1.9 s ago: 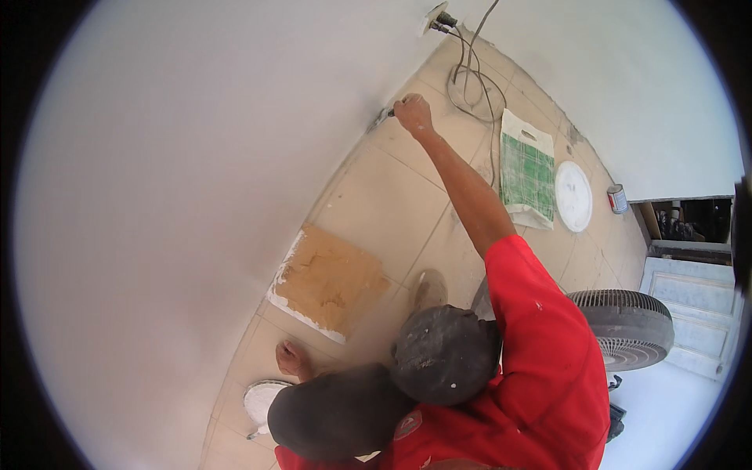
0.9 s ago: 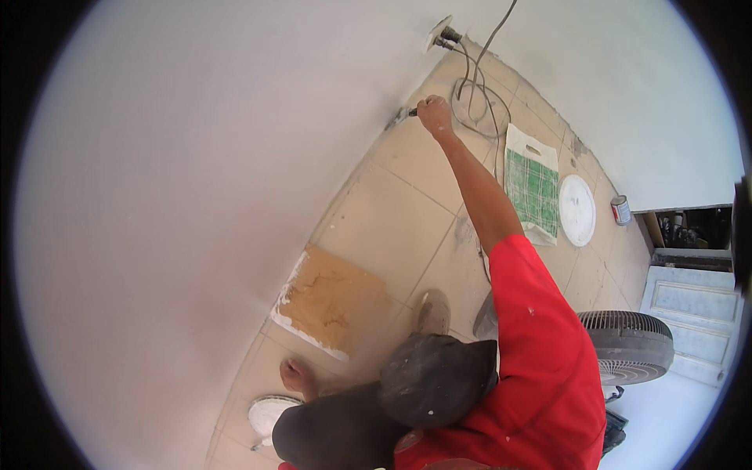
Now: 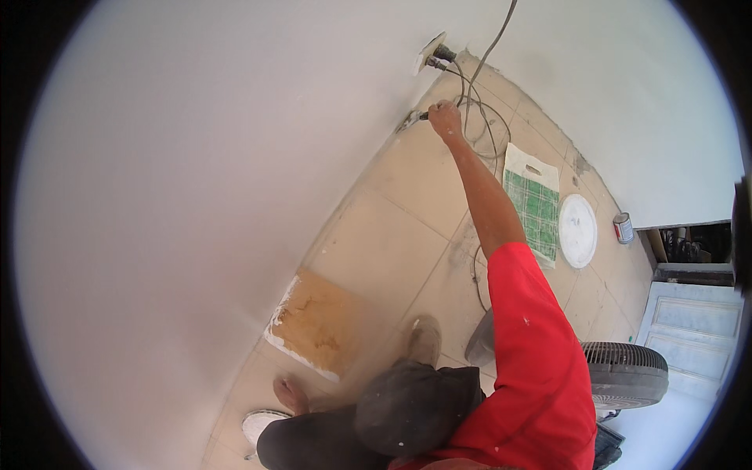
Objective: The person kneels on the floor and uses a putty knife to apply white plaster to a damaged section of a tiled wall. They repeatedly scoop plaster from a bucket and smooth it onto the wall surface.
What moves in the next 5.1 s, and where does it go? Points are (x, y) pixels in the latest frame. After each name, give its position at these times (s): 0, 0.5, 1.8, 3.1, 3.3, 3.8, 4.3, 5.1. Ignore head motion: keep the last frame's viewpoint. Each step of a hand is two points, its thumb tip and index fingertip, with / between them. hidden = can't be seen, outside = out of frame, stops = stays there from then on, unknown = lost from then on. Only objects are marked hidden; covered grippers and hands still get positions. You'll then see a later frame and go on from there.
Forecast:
black-handled putty knife: (416, 116) (413, 127) (363, 204) (340, 200) (353, 196) (355, 194) (354, 196) (331, 196)
left hand: (286, 380)/(287, 386) (288, 380)/(287, 383) (290, 379)/(287, 378) (290, 377)/(288, 378) (289, 376)/(288, 375) (289, 377)/(287, 376) (289, 377)/(287, 375) (279, 366)/(276, 366)
right hand: (431, 105)/(434, 111) (429, 121)/(433, 127) (383, 198)/(386, 206) (364, 189)/(371, 193) (368, 185)/(374, 191) (374, 187)/(375, 195) (370, 187)/(374, 195) (344, 188)/(351, 191)

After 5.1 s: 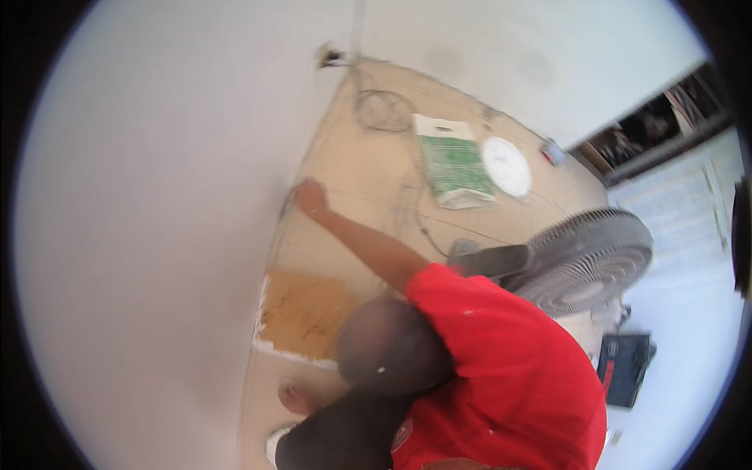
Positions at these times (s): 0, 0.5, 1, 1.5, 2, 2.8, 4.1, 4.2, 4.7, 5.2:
black-handled putty knife: (289, 200) (313, 209) (335, 221) (551, 318) (718, 246) (699, 86) outside outside (381, 60) (369, 95)
left hand: (290, 374)/(289, 378) (297, 346)/(289, 347) (294, 438)/(288, 432) outside outside outside (379, 29)/(375, 44) (366, 23)/(364, 37) (384, 37)/(382, 37) (393, 69)/(388, 66)
right hand: (297, 189)/(304, 191) (313, 197)/(318, 198) (351, 226)/(348, 237) (575, 371)/(566, 381) (726, 279)/(722, 288) unknown

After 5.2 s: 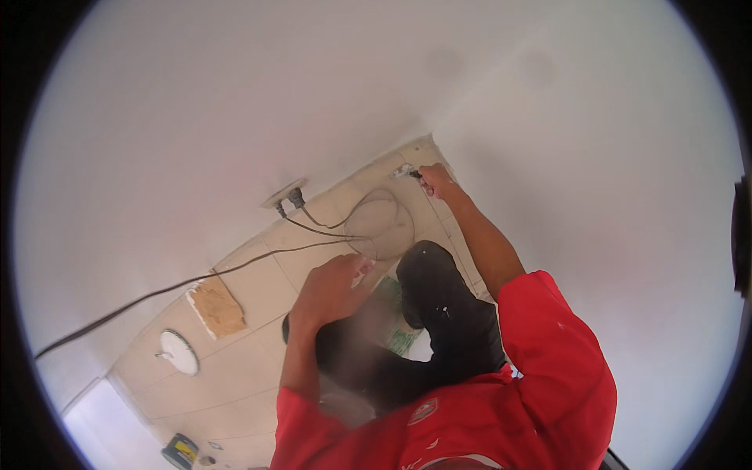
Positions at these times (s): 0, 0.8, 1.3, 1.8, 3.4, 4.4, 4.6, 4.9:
black-handled putty knife: (410, 172) (413, 140) (406, 138) (408, 140) (411, 152) (404, 142) (403, 150) (410, 151)
left hand: (351, 281)/(363, 260) (327, 352)/(340, 326) (320, 364)/(330, 334) (316, 365)/(326, 333) (315, 366)/(320, 335) (318, 363)/(324, 329) stops
right hand: (416, 170)/(419, 176) (425, 136)/(426, 140) (420, 135)/(421, 138) (423, 137)/(424, 140) (414, 155)/(415, 163) (410, 141)/(406, 148) (415, 155)/(419, 157) (416, 155)/(416, 161)

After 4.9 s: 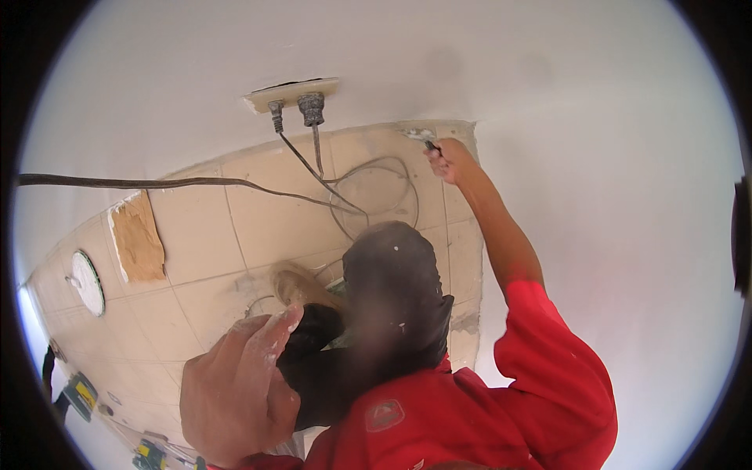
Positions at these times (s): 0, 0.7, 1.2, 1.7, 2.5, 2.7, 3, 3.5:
black-handled putty knife: (425, 140) (420, 137) (403, 130) (403, 136) (402, 127) (403, 140) (398, 136) (395, 128)
left hand: (257, 376)/(282, 311) (266, 373)/(291, 304) (267, 373)/(295, 305) (269, 386)/(282, 310) (271, 389)/(291, 317) (274, 391)/(291, 318) (272, 392)/(285, 319) (279, 381)/(300, 307)
right hand: (430, 146)/(428, 152) (425, 143)/(421, 151) (409, 138)/(407, 144) (406, 139)/(407, 149) (406, 131)/(404, 135) (409, 145)/(408, 146) (401, 146)/(404, 153) (404, 132)/(405, 137)

